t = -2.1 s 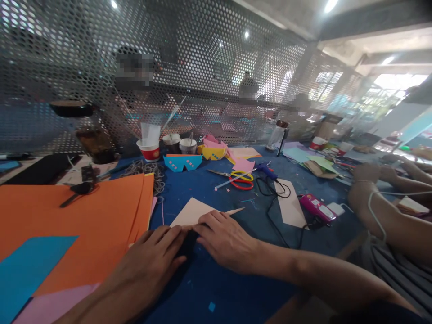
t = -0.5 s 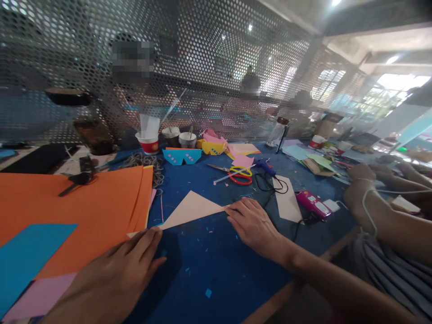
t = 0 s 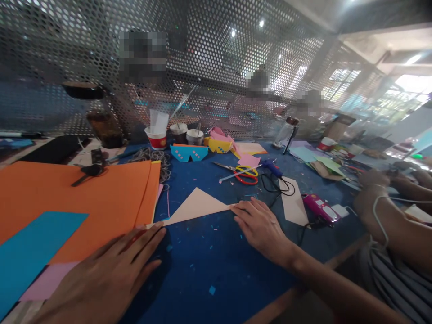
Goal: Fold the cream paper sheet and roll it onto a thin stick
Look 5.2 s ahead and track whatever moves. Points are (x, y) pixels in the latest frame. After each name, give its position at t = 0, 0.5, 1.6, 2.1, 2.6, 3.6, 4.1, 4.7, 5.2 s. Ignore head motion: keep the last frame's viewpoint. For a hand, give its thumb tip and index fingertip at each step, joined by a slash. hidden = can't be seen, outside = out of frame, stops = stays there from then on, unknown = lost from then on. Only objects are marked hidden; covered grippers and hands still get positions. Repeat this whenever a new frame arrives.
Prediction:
cream paper sheet with rolled edge: (198, 207) (196, 207) (196, 197) (211, 174) (200, 204) (196, 218) (200, 228) (200, 232) (198, 231)
left hand: (152, 259)/(166, 230) (162, 245)/(168, 228) (171, 196)/(171, 199) (213, 184)/(203, 181) (208, 193)/(209, 190) (197, 206)/(194, 207) (206, 212)/(200, 214) (204, 216)/(199, 217) (202, 216)/(199, 215)
right hand: (237, 216)/(228, 209) (214, 214)/(213, 212) (223, 197)/(233, 177) (206, 208)/(211, 182) (226, 197)/(217, 193) (223, 203)/(208, 199) (207, 207)/(209, 212) (205, 210)/(209, 214) (204, 212)/(210, 212)

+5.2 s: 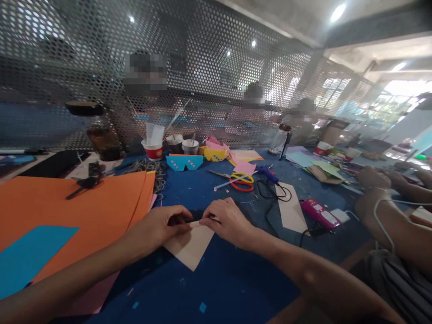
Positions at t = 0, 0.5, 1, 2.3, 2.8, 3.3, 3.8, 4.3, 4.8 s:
cream paper sheet with rolled edge: (192, 242) (191, 242) (192, 242) (194, 232) (194, 230) (195, 230) (197, 229) (197, 231) (197, 234)
blue hot glue gun: (267, 173) (267, 173) (267, 173) (267, 173) (264, 171) (277, 162) (280, 161) (228, 204) (224, 213)
left hand: (195, 225)/(193, 225) (194, 226)/(192, 225) (194, 226)/(191, 226) (187, 219)/(187, 219) (188, 218)/(189, 219) (186, 220)/(189, 217) (185, 220)/(187, 219) (184, 219)/(186, 222) (183, 217)/(187, 220)
right hand: (199, 222)/(204, 222) (199, 221)/(205, 222) (199, 220)/(205, 222) (238, 180)/(238, 176) (263, 175)/(268, 169) (276, 166)/(279, 164) (271, 167)/(270, 170) (221, 224)/(225, 216) (219, 226)/(220, 223)

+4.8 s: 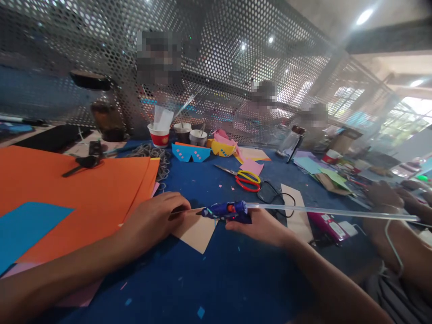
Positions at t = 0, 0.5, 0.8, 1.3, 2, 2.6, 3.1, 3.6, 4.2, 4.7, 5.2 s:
blue hot glue gun: (229, 212) (227, 211) (226, 211) (226, 211) (228, 209) (240, 191) (271, 167) (273, 171) (273, 177) stops
left hand: (185, 210)/(189, 213) (185, 211)/(190, 215) (184, 212)/(191, 215) (187, 212)/(190, 215) (184, 212)/(190, 215) (182, 213)/(188, 216) (184, 211)/(189, 214) (186, 211)/(190, 214) (184, 212)/(189, 216) (182, 214)/(189, 218) (180, 221)/(188, 220)
right hand: (223, 225)/(224, 222) (220, 224)/(223, 220) (220, 224)/(224, 220) (221, 222)/(225, 218) (222, 223)/(226, 219) (234, 205)/(232, 201) (269, 173)/(271, 168) (270, 175)/(276, 173) (233, 185)/(228, 183) (205, 213)/(199, 212) (206, 221)/(205, 222)

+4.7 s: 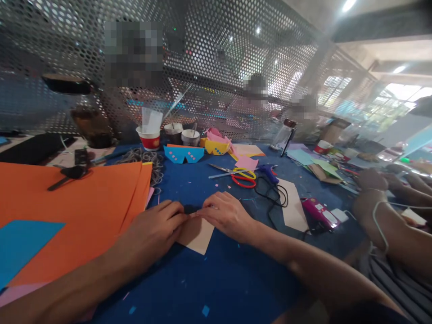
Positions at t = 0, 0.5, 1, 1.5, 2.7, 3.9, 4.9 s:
left hand: (180, 217)/(187, 220) (179, 224)/(187, 222) (175, 229)/(189, 221) (159, 233)/(183, 220) (169, 228)/(181, 226) (174, 220)/(174, 223) (174, 234)/(193, 225)
right hand: (203, 214)/(197, 213) (204, 222)/(203, 223) (206, 219)/(199, 219) (214, 212)/(203, 213) (209, 209)/(208, 210) (209, 208)/(210, 213) (213, 203)/(217, 208)

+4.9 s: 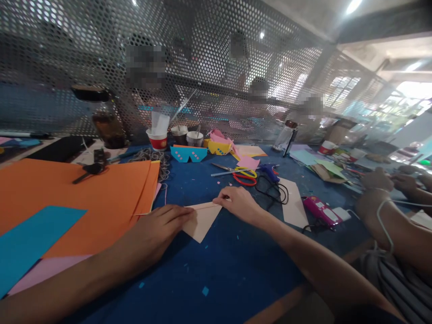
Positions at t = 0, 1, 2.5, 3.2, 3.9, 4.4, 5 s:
left hand: (178, 225)/(196, 218) (183, 230)/(192, 221) (183, 225)/(184, 229) (183, 226)/(186, 229) (184, 231)/(197, 221) (182, 232)/(197, 223) (182, 234)/(197, 224)
right hand: (214, 199)/(218, 204) (197, 248)/(204, 224) (202, 219)/(207, 220) stops

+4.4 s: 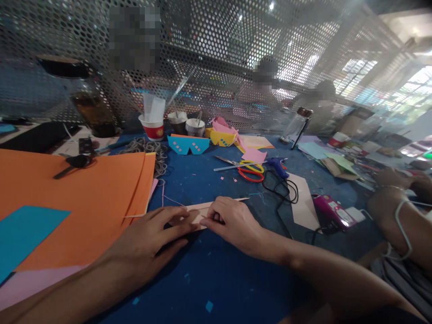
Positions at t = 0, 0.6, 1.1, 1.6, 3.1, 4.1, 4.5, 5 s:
left hand: (182, 235)/(199, 224) (182, 237)/(199, 225) (182, 237)/(199, 225) (184, 238)/(198, 226) (185, 225)/(196, 228) (192, 223)/(193, 214) stops

